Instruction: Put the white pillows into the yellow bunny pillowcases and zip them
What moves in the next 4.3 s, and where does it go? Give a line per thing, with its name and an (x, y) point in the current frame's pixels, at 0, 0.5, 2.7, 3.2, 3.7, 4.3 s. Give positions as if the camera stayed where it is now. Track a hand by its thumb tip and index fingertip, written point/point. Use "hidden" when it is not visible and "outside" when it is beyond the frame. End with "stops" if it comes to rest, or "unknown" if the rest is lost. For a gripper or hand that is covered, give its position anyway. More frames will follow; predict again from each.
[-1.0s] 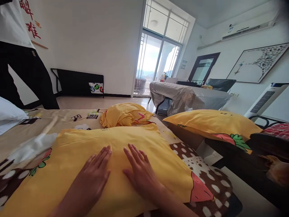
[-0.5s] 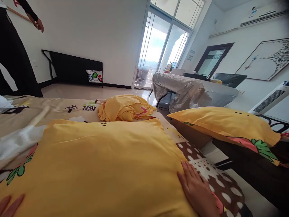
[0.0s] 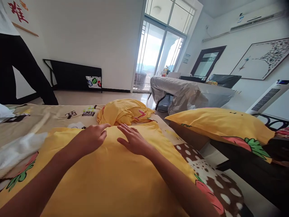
left hand: (104, 132)/(107, 127) (93, 132)/(92, 133) (104, 130)/(102, 133) unknown
right hand: (117, 139)/(117, 127) (153, 132)/(152, 130) (124, 129)/(124, 130) (147, 132)/(147, 127) (134, 129)/(133, 126) (156, 140)/(156, 139)

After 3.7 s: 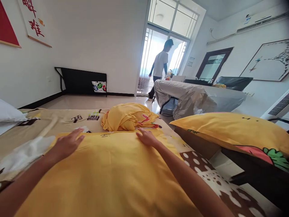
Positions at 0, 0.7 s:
left hand: (90, 137)/(91, 132) (51, 181)/(55, 169)
right hand: (137, 135)/(137, 132) (161, 147)/(161, 146)

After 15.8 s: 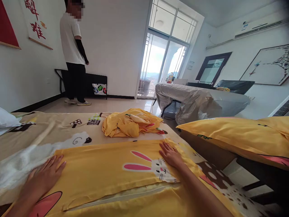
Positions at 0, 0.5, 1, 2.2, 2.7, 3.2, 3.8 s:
yellow bunny pillowcase: (117, 184) (117, 184) (117, 184) (117, 184) (117, 184) (117, 184) (127, 192)
right hand: (160, 150)/(161, 143) (117, 156)/(116, 151) (162, 150)/(162, 143) outside/(135, 210) outside/(174, 216) outside (139, 213)/(132, 205)

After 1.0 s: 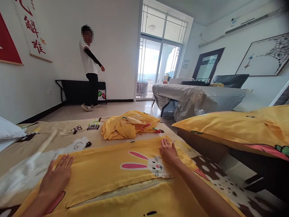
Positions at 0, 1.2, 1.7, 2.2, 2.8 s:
yellow bunny pillowcase: (120, 184) (120, 184) (120, 184) (120, 184) (124, 189)
left hand: (70, 170)/(75, 158) outside unknown
right hand: (158, 148)/(158, 141) outside/(131, 203) outside/(169, 208) outside (136, 207)/(130, 201)

